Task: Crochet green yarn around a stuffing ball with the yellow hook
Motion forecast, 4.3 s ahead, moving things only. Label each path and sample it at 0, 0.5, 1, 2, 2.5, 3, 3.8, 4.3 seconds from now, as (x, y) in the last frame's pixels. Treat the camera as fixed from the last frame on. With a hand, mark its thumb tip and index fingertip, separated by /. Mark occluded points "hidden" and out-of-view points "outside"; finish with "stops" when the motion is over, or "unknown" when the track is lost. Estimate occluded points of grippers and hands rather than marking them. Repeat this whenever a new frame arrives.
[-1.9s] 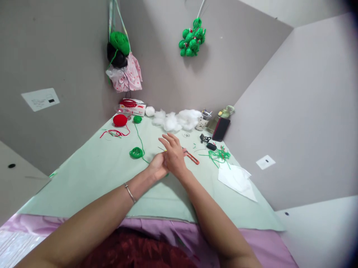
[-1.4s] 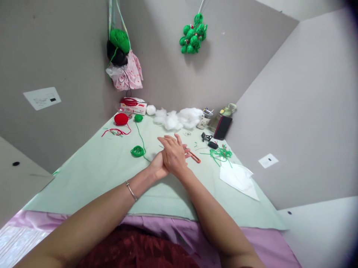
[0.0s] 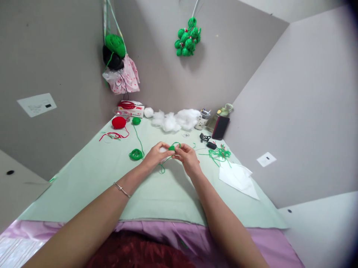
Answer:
small green crochet piece: (172, 148) (169, 150) (165, 146) (169, 148) (170, 148) (170, 151) (171, 153) hidden
small white stuffing ball: (163, 150) (161, 150) (158, 147) (160, 149) (161, 151) (162, 152) (166, 148) (172, 154)
left hand: (175, 152)/(170, 148) (172, 152)/(171, 147) (167, 144)/(167, 146) (171, 148)/(170, 149) (170, 150)/(168, 150) (170, 150)/(168, 148) (168, 148)/(170, 143) (172, 150)/(171, 149)
right hand: (175, 147)/(177, 150) (180, 145)/(179, 146) (188, 140)/(184, 144) (174, 149)/(176, 149) (173, 153)/(172, 158) (172, 153)/(175, 158) (174, 154)/(176, 159) (177, 157)/(172, 156)

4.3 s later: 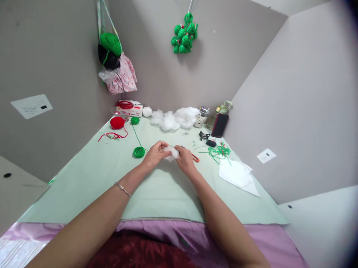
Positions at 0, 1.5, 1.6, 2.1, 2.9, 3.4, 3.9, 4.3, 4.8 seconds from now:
small green crochet piece: hidden (179, 150) (178, 150) (165, 148) (165, 149) (167, 150) (170, 151) (170, 148) (170, 147)
small white stuffing ball: (171, 153) (169, 153) (169, 155) (163, 157) (164, 159) (173, 153) (164, 157) (167, 156) (166, 153)
left hand: (171, 148)/(170, 148) (170, 142)/(167, 150) (173, 147)/(166, 151) (168, 148)/(162, 148) (166, 145)/(166, 144) (170, 146)/(170, 149) (166, 145)/(167, 145) (169, 147)/(167, 149) (169, 143)/(166, 149)
right hand: (176, 155)/(171, 155) (174, 150)/(177, 154) (174, 151)/(177, 154) (168, 154)/(171, 156) (170, 156)/(171, 157) (174, 147)/(178, 153) (169, 156)/(172, 157) (173, 154)/(173, 155) (172, 154)/(173, 155)

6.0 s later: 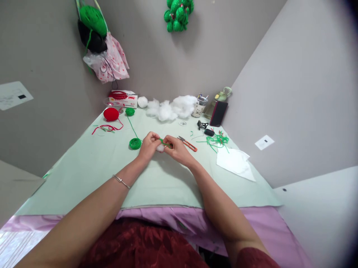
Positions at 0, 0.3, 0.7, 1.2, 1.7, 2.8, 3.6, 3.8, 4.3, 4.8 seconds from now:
small white stuffing ball: (161, 147) (166, 142) (166, 143) (166, 145) (162, 145) (164, 145) (165, 147) (162, 148) (162, 142) (164, 144)
left hand: (161, 135)/(162, 136) (169, 138)/(165, 140) (164, 136)/(162, 137) (167, 139)/(163, 139) (162, 135)/(162, 133) (165, 137)/(166, 136) (164, 137)/(164, 136) (163, 136)/(162, 135) (165, 138)/(163, 137) (161, 135)/(161, 135)
right hand: (165, 149)/(166, 148) (169, 139)/(173, 144) (164, 144)/(166, 147) (170, 142)/(171, 144) (165, 143)/(168, 146) (168, 142)/(169, 146) (167, 143)/(168, 150) (165, 144)/(164, 150) (166, 141)/(168, 146) (165, 147)/(163, 149)

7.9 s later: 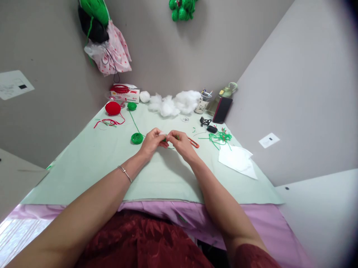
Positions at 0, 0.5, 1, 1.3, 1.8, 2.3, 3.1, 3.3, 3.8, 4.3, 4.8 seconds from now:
left hand: (168, 133)/(164, 136) (171, 137)/(163, 135) (166, 133)/(165, 132) (163, 130)/(163, 129) (167, 134)/(166, 133) (165, 130)/(166, 132) (165, 131)/(166, 131) (167, 133)/(166, 133) (164, 131)/(163, 130) (169, 135)/(165, 134) (163, 128)/(162, 127)
right hand: (167, 136)/(169, 143) (167, 133)/(172, 142) (167, 140)/(167, 144) (164, 141)/(165, 143) (168, 140)/(168, 145) (166, 138)/(168, 141) (165, 139)/(167, 143) (168, 137)/(171, 142) (163, 143)/(163, 145) (169, 137)/(171, 141) (164, 141)/(162, 144)

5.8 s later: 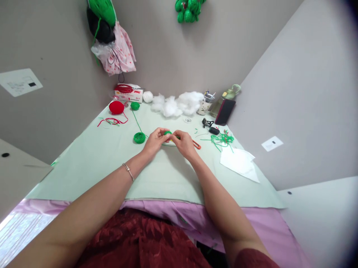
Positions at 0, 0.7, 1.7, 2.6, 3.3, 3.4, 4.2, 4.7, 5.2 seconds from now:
small green crochet piece: (168, 133) (169, 134) (165, 134) (163, 127) (160, 129) (160, 130) (162, 130) stops
yellow crochet hook: hidden hidden hidden (169, 138) (172, 148) (173, 149) (179, 145) (182, 145) (173, 148)
left hand: (169, 133)/(170, 132) (168, 131)/(169, 131) (164, 130)/(165, 128) (164, 124)/(163, 122) (162, 127)/(162, 125) (162, 127)/(162, 125) (163, 128)/(163, 126) (165, 129)/(165, 128) (164, 130)/(164, 128)
right hand: (171, 135)/(172, 141) (169, 137)/(171, 142) (166, 138)/(169, 144) (168, 138)/(169, 136) (165, 138)/(162, 141) (165, 138)/(162, 142) (169, 136)/(166, 140) (170, 134)/(169, 137) (166, 137)/(166, 142)

